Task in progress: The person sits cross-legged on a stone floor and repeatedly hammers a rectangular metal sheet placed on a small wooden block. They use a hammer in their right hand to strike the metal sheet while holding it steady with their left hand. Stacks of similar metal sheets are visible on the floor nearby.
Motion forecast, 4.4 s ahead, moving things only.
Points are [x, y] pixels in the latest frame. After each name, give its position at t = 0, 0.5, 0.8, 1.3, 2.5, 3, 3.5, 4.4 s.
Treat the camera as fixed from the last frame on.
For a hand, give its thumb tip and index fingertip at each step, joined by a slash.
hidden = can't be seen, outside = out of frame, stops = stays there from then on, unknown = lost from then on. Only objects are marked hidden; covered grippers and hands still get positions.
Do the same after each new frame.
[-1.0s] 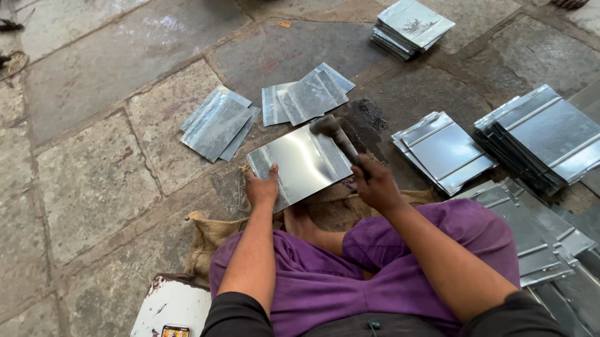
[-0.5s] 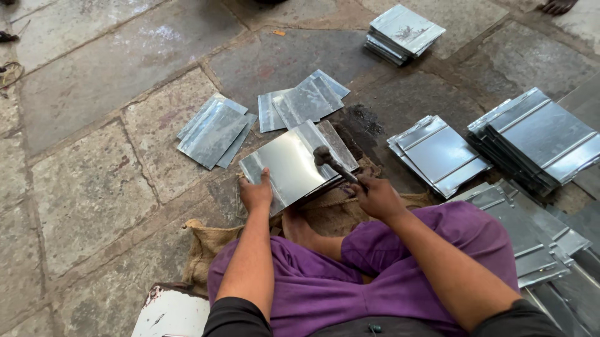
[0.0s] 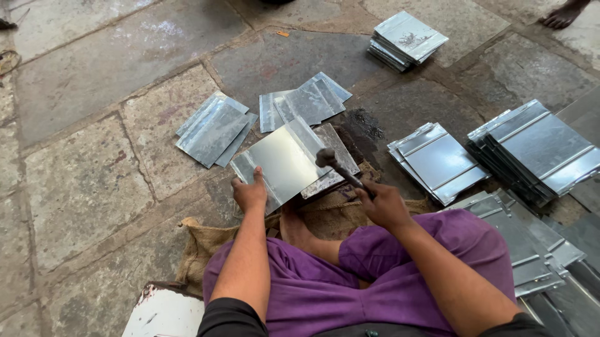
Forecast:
metal hammer: [341, 170] [347, 175] [357, 181] stops
metal sheet with flattened ridges: [281, 165] [280, 161] [248, 142] [306, 78] stops
left hand: [261, 168]/[237, 180] [245, 168]/[234, 177] [212, 157]/[220, 159] [275, 137]/[263, 139] [298, 169]/[294, 166] [289, 174]/[286, 170] [273, 169]/[268, 169] [275, 165]/[270, 165]
right hand: [357, 190]/[357, 182] [360, 196]/[362, 193] [358, 198]/[362, 184] [358, 199]/[365, 181] [390, 169]/[391, 161] [429, 147]/[425, 143] [489, 151]/[490, 155] [498, 147]/[496, 152]

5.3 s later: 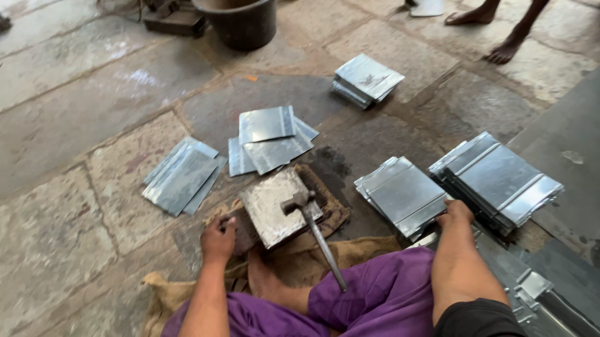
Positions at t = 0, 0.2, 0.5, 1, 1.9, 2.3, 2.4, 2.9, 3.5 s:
metal hammer: [316, 231] [316, 231] [316, 231] [316, 231] [323, 224] [326, 231] [324, 230] [352, 174] [303, 189]
metal sheet with two raised ridges: [405, 195] [404, 193] [403, 181] [335, 215] [242, 222] [235, 214] [234, 214] stops
left hand: [233, 220]/[229, 218] [235, 216]/[231, 216] [236, 216]/[236, 216] [249, 220]/[265, 224] [198, 232]/[199, 232] [206, 224]/[193, 229] [209, 224]/[190, 229] [212, 218]/[185, 225] [210, 215]/[180, 219]
right hand: [446, 197]/[449, 197] [439, 191]/[440, 189] [435, 180]/[439, 180] [395, 209]/[398, 210] [325, 227]/[327, 216] [325, 225]/[320, 230] [324, 226]/[317, 229] [349, 208]/[355, 194] [308, 218]/[310, 201]

